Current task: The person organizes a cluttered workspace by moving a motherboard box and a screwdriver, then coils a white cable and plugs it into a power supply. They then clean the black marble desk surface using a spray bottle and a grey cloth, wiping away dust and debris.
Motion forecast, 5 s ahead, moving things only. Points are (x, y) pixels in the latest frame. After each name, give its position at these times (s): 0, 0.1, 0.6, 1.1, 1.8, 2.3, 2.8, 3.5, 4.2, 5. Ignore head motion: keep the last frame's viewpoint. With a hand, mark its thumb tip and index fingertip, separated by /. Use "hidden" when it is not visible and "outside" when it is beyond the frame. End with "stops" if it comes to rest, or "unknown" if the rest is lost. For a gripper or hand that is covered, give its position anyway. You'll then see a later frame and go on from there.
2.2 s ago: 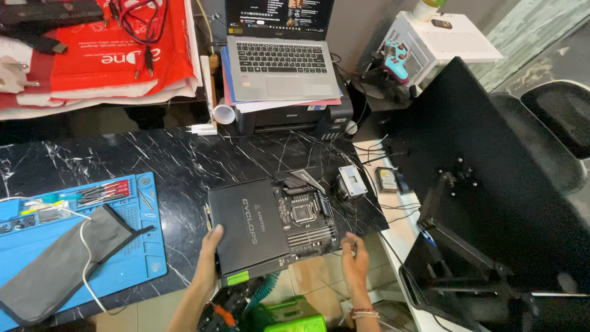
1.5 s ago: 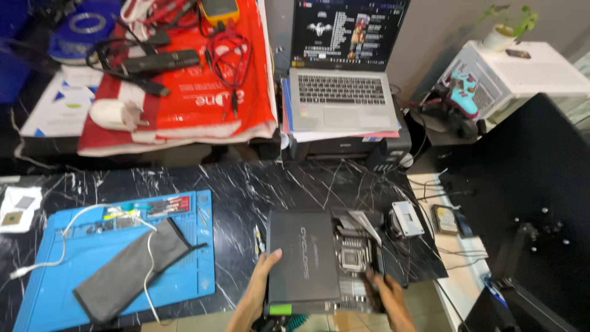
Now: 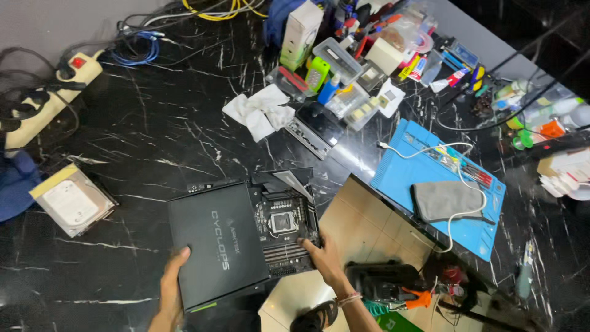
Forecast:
black motherboard: (282, 224) (277, 220) (275, 217) (255, 208) stops
green-handled screwdriver: (526, 270) (526, 270) (526, 270) (526, 270) (526, 270) (528, 275) outside outside (568, 283) (542, 247)
black and silver screwdriver: (576, 268) (576, 268) (576, 268) (576, 268) (576, 268) (568, 278) outside outside outside (582, 247)
CPU cooler: outside outside outside outside outside outside outside outside outside (583, 236)
rectangular metal backplate: outside outside outside outside outside outside outside outside outside (569, 232)
left hand: (186, 256)/(190, 252) (178, 254)/(187, 252) (185, 233)/(167, 208) (364, 256)/(358, 263) (526, 312)/(515, 303) (517, 292)/(510, 277) outside/(581, 329) (585, 331)/(579, 328) unknown
right hand: (301, 245)/(303, 240) (294, 238)/(296, 232) (313, 225)/(310, 235) (411, 276)/(420, 272) outside (566, 323)/(554, 317) outside outside outside (564, 249)/(583, 229)

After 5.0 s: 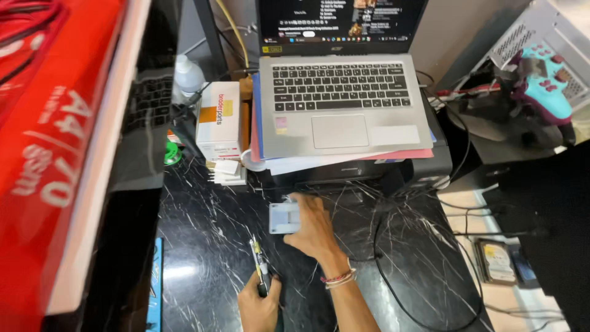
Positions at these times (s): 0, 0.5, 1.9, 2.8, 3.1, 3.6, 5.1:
green-handled screwdriver: (262, 269) (262, 275) outside hidden outside outside outside
black and silver screwdriver: (259, 264) (257, 265) outside outside outside outside outside
CPU cooler: (289, 217) (272, 222) stops
rectangular metal backplate: (284, 218) (276, 249) stops
left hand: (275, 283)/(273, 294) (276, 281)/(275, 292) outside unknown
right hand: (289, 247)/(292, 202) (330, 281)/(336, 273) outside outside unknown

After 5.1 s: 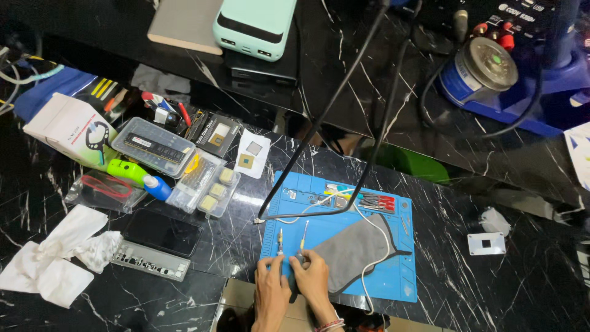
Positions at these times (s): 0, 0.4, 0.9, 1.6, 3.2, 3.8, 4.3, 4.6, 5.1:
green-handled screwdriver: (301, 254) (297, 249) (291, 243) stops
black and silver screwdriver: (279, 249) (279, 243) (274, 236) stops
white USB cable: (361, 214) (361, 214) (371, 215) (354, 203) outside outside outside outside outside
left hand: (283, 282)/(285, 261) (281, 271)/(283, 256) (305, 260)/(308, 254) (293, 198)/(311, 197) outside outside outside outside outside
right hand: (293, 262)/(299, 259) (292, 249)/(302, 244) (362, 247)/(389, 237) (369, 270)/(362, 265) outside outside outside outside outside

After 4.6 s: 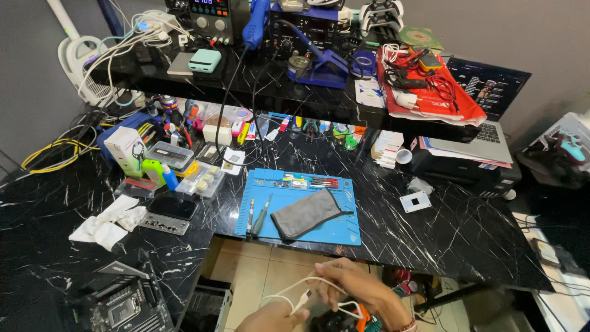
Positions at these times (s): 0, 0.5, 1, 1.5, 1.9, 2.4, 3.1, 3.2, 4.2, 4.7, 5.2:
white USB cable: (304, 290) (295, 292) (297, 303) (276, 288) (300, 294) (278, 233) (219, 152) (220, 143) (184, 65) (170, 64) (193, 69)
left hand: (308, 315)/(288, 330) (294, 279)/(295, 295) (298, 297)/(315, 319) (279, 269)/(288, 303) (301, 266)/(316, 300) (265, 221)/(285, 215) unknown
right hand: (314, 273)/(308, 287) (303, 306)/(307, 311) (308, 281)/(331, 301) (302, 320)/(323, 330) (299, 278)/(306, 293) (280, 239)/(275, 239) (232, 164)/(232, 150) (233, 151)/(233, 139) (192, 57)/(191, 55) (188, 55)/(184, 52) (202, 71)/(199, 64)

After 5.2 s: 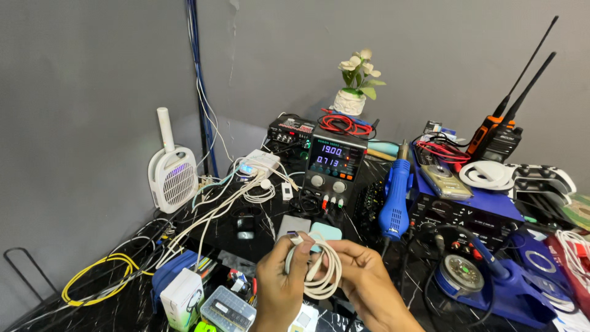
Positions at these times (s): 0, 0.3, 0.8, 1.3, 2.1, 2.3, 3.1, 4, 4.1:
white USB cable: (315, 267) (313, 257) (301, 224) (281, 176) (287, 176) (292, 177) (294, 174) (293, 163) (293, 161)
left hand: (305, 250)/(312, 250) (309, 249)/(310, 244) (297, 209)/(294, 212) (271, 161)/(273, 160) (281, 176)/(277, 166) (280, 179)/(278, 173) (272, 176)/(275, 179) (282, 181)/(286, 178) (295, 190)/(299, 188)
right hand: (324, 267)/(318, 249) (334, 257)/(314, 247) (322, 236)/(314, 235) (286, 183)/(288, 159) (291, 140)/(289, 144) (289, 149)/(291, 149) (295, 161)/(298, 162) (291, 181)/(289, 178) (309, 195)/(303, 188)

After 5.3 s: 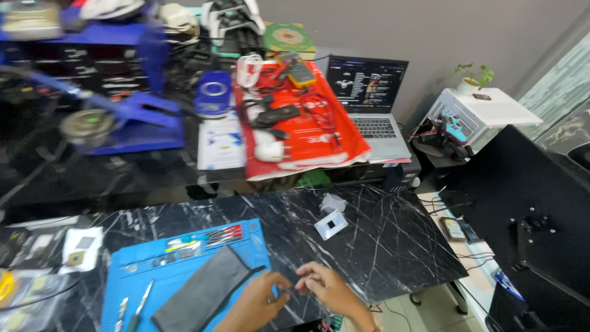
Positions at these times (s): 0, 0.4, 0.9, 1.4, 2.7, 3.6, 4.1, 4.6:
CPU cooler: (332, 203) (332, 203) (330, 206) (324, 219) (234, 199) (131, 197) (108, 219) (118, 209)
rectangular metal backplate: (331, 224) (331, 224) (325, 237) (293, 246) (207, 204) (107, 221) hidden hidden
left hand: (291, 296)/(291, 289) (320, 264)/(314, 243) (322, 260)/(311, 238) (289, 261)/(289, 249) (211, 216)/(204, 194) (114, 231)/(99, 217) (106, 245)/(91, 236) (110, 231)/(109, 207)
right hand: (308, 280)/(298, 275) (339, 265)/(340, 253) (327, 221)/(338, 199) (319, 234)/(332, 215) (233, 211)/(246, 186) (133, 212)/(146, 187) (114, 232)/(121, 204) (139, 207)/(140, 202)

